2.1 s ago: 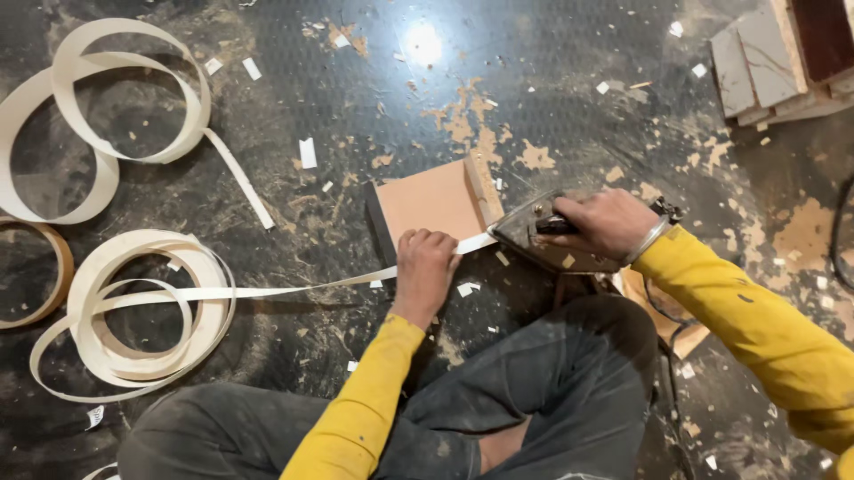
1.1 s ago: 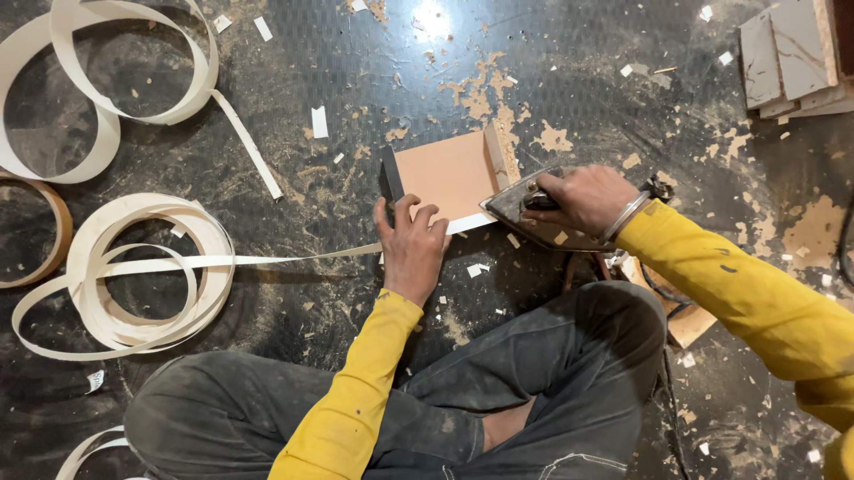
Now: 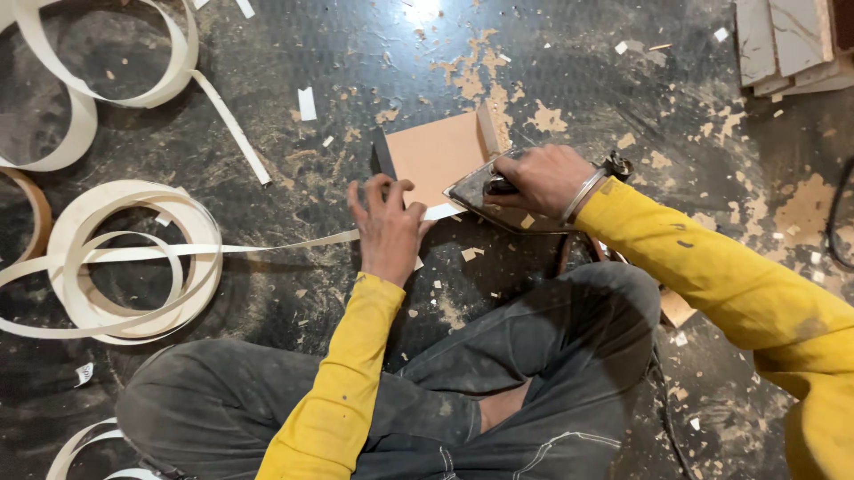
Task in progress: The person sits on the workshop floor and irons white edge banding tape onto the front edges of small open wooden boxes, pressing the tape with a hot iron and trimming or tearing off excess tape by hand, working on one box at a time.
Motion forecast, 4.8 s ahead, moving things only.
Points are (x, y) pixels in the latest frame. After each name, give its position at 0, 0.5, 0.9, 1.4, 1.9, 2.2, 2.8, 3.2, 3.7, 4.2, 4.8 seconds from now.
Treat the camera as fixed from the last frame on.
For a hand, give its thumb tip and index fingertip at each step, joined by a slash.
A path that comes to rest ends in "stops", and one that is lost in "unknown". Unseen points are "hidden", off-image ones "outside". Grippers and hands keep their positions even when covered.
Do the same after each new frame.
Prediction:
metal clothes iron with black handle: (515, 195) (502, 193) (491, 192) (481, 195) (454, 200) (492, 196) (476, 199) (453, 200) (478, 200) (446, 201) (470, 197)
white edge banding tape strip from a roll: (336, 239) (329, 238) (319, 237) (297, 255) (284, 248) (293, 245) (269, 257) stops
left hand: (428, 226)/(419, 214) (424, 224)/(417, 213) (415, 223)/(407, 211) (393, 223)/(396, 212) (389, 221)/(388, 219) (392, 221)/(385, 219) (379, 224)/(378, 227) stops
right hand: (489, 203)/(513, 173) (476, 203)/(503, 173) (465, 202)/(490, 174) (454, 211)/(478, 178) (428, 220)/(447, 189) (476, 206)/(476, 179) (455, 216)/(472, 183) (426, 216)/(448, 185) (454, 211)/(475, 180) (419, 215)/(444, 187) (456, 211)/(454, 183)

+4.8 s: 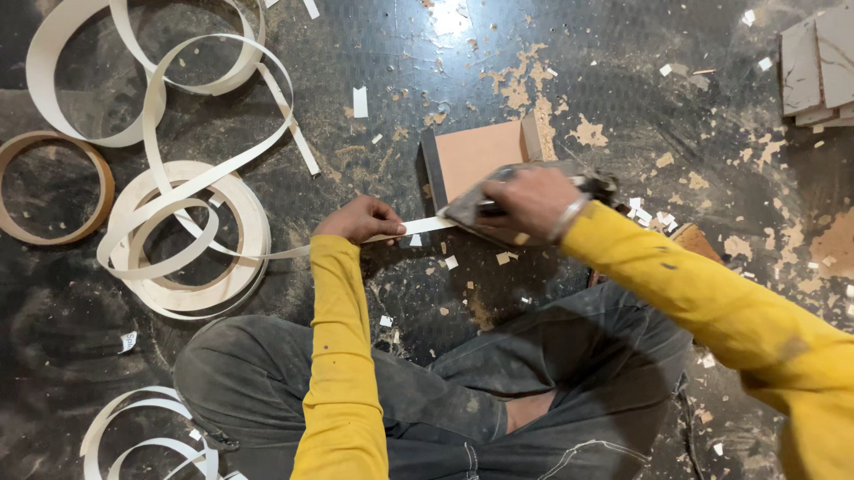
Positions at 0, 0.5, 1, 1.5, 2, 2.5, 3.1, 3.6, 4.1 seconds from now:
metal clothes iron with black handle: (504, 207) (536, 200) (588, 196) (687, 233) (746, 284) (733, 278) stops
white edge banding tape strip from a roll: (299, 251) (296, 252) (366, 237) (391, 234) (385, 234) (377, 233) (371, 231) stops
left hand: (404, 229)/(402, 232) (401, 231)/(400, 232) (455, 224)/(449, 189) (467, 226)/(468, 209) (466, 225)/(465, 203) (459, 221)/(458, 207) (454, 222)/(449, 208) (441, 225)/(438, 213) (448, 225)/(444, 208)
right hand: (489, 218)/(489, 192) (509, 212)/(513, 184) (555, 202)/(568, 175) (660, 211)/(677, 207) (662, 219)/(696, 180) (484, 219)/(479, 203) (510, 213)/(510, 196) (431, 230)/(431, 169) (488, 186)/(506, 136)

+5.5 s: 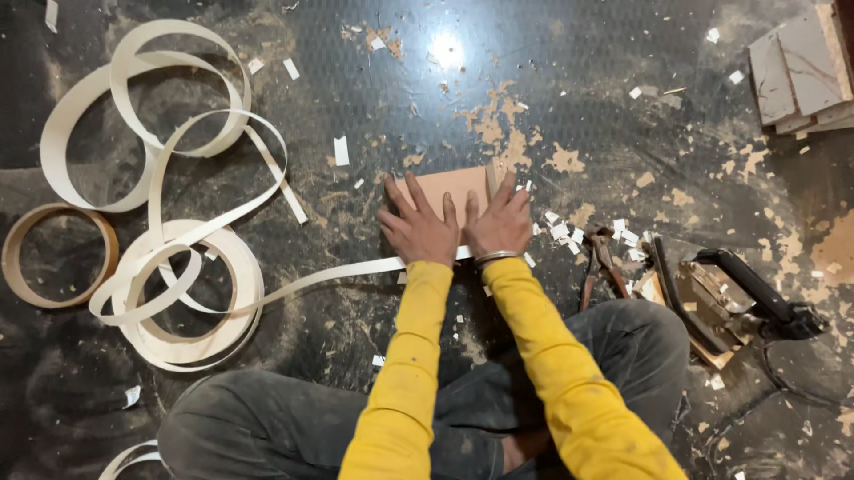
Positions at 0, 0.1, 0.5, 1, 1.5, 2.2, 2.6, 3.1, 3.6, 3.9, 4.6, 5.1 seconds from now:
small open wooden box: (454, 207) (449, 208) (448, 210) (448, 211) (450, 206) (448, 206) (447, 207) (450, 207) (452, 204) (451, 206) (454, 205) (472, 227)
white edge banding tape strip from a roll: (360, 268) (360, 268) (360, 268) (360, 268) (360, 268) (360, 268) (336, 271) (335, 267) (339, 264) (339, 266) (340, 266) (312, 256)
left hand: (443, 197)/(403, 173) (444, 200)/(401, 174) (421, 201)/(388, 172) (394, 185)/(381, 166) (393, 175)/(381, 159) (387, 181)/(384, 187) (384, 184)/(384, 195) (386, 181)/(380, 184) (390, 178)/(385, 188) (390, 180)/(385, 189) (386, 174)/(388, 181) (410, 220)/(405, 216)
right hand: (470, 193)/(516, 168) (475, 194)/(515, 174) (497, 187)/(516, 185) (509, 181)/(513, 177) (493, 180)/(501, 161) (481, 181)/(517, 153) (521, 212)/(512, 221) (510, 228)/(515, 226) (515, 225)/(517, 223) (515, 217)/(512, 219) (553, 222)/(559, 211) (422, 258)/(436, 228)

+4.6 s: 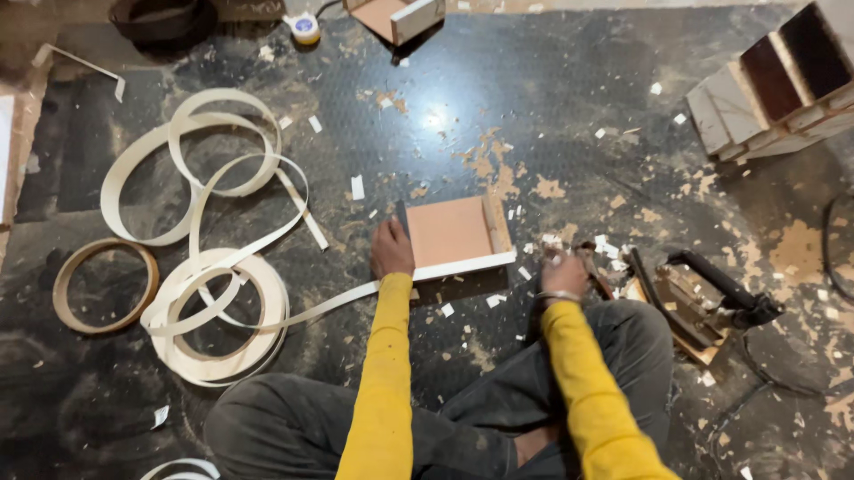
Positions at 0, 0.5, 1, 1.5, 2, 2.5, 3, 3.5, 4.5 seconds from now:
small open wooden box: (454, 236) (466, 256) (457, 243) (454, 239) (450, 232) (456, 234) (423, 235) (424, 246) (431, 232)
white edge banding tape strip from a roll: (354, 295) (329, 286) (322, 281) (327, 293) (312, 314) (338, 285) (353, 285) (364, 302) (368, 302)
left hand: (394, 211)/(395, 218) (416, 249)/(411, 247) (413, 274)/(392, 263) (401, 259)/(398, 262) (391, 273)/(382, 276) (423, 272)/(419, 251) (447, 284)/(437, 270) (436, 296)/(447, 274) (450, 288)/(451, 281)
right hand: (542, 249)/(546, 239) (427, 285)/(439, 257) (434, 280)/(420, 266) (429, 277)/(417, 262) (452, 269)/(434, 267) (452, 293)/(481, 251) (470, 277)/(472, 248) (479, 294)/(484, 270) (471, 288)/(468, 274)

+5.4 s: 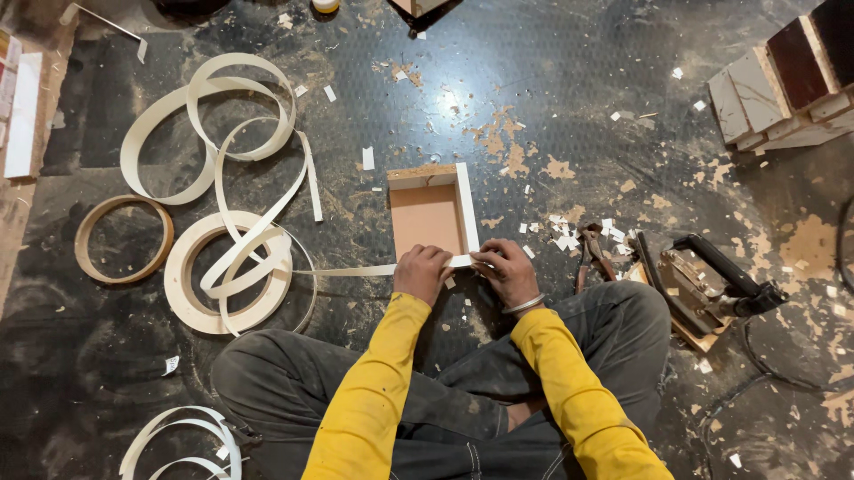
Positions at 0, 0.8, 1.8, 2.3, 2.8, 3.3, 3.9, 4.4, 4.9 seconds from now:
metal clothes iron with black handle: (701, 284) (699, 285) (560, 245) (546, 239) (527, 242) (498, 247) (488, 247) (458, 255) (489, 244)
white edge banding tape strip from a roll: (368, 271) (376, 277) (400, 275) (386, 278) (375, 278) (360, 281) (344, 287) (406, 268) (414, 265)
left hand: (450, 271)/(449, 257) (454, 272)/(453, 260) (483, 256)/(479, 245) (464, 264)/(459, 251) (448, 264)/(444, 254) (437, 268)/(432, 255) (417, 273)/(413, 262) (405, 266)/(403, 269) (401, 267)/(399, 269)
right hand: (477, 265)/(477, 254) (669, 253)/(703, 253) (549, 251)/(568, 232) (532, 244)/(554, 225) (509, 247)/(531, 227) (482, 251)/(505, 232) (465, 253)/(487, 233) (432, 262)/(454, 247) (471, 247)/(485, 233)

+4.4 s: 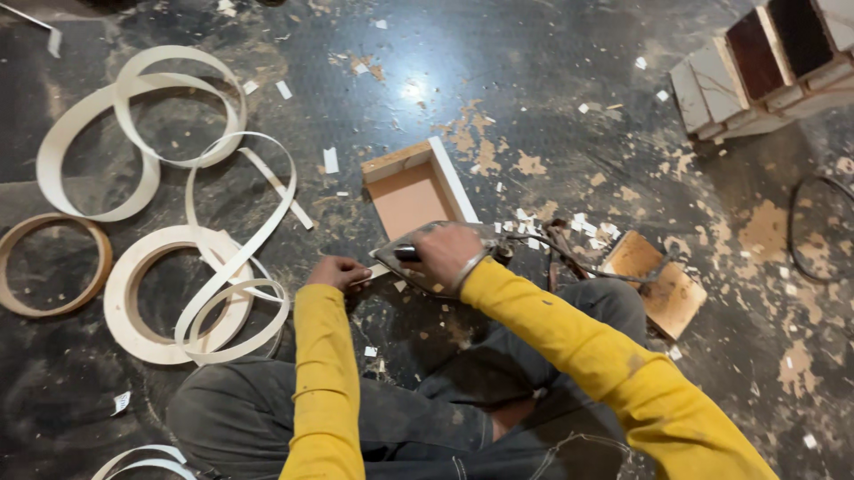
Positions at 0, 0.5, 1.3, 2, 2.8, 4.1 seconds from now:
metal clothes iron with black handle: (430, 259) (461, 245) (438, 259) (493, 236) (436, 258) (614, 242)
white edge banding tape strip from a roll: (376, 271) (385, 267) (380, 269) (387, 268) (383, 269) (344, 289)
left hand: (374, 269)/(373, 272) (371, 270)/(369, 272) (376, 268)/(373, 271) (378, 270)/(376, 272) (379, 269)/(376, 271) (424, 273)/(420, 247)
right hand: (403, 266)/(425, 249) (443, 248)/(456, 232) (421, 265)/(441, 242) (474, 240)/(492, 217) (415, 266)/(436, 244) (599, 221)/(617, 214)

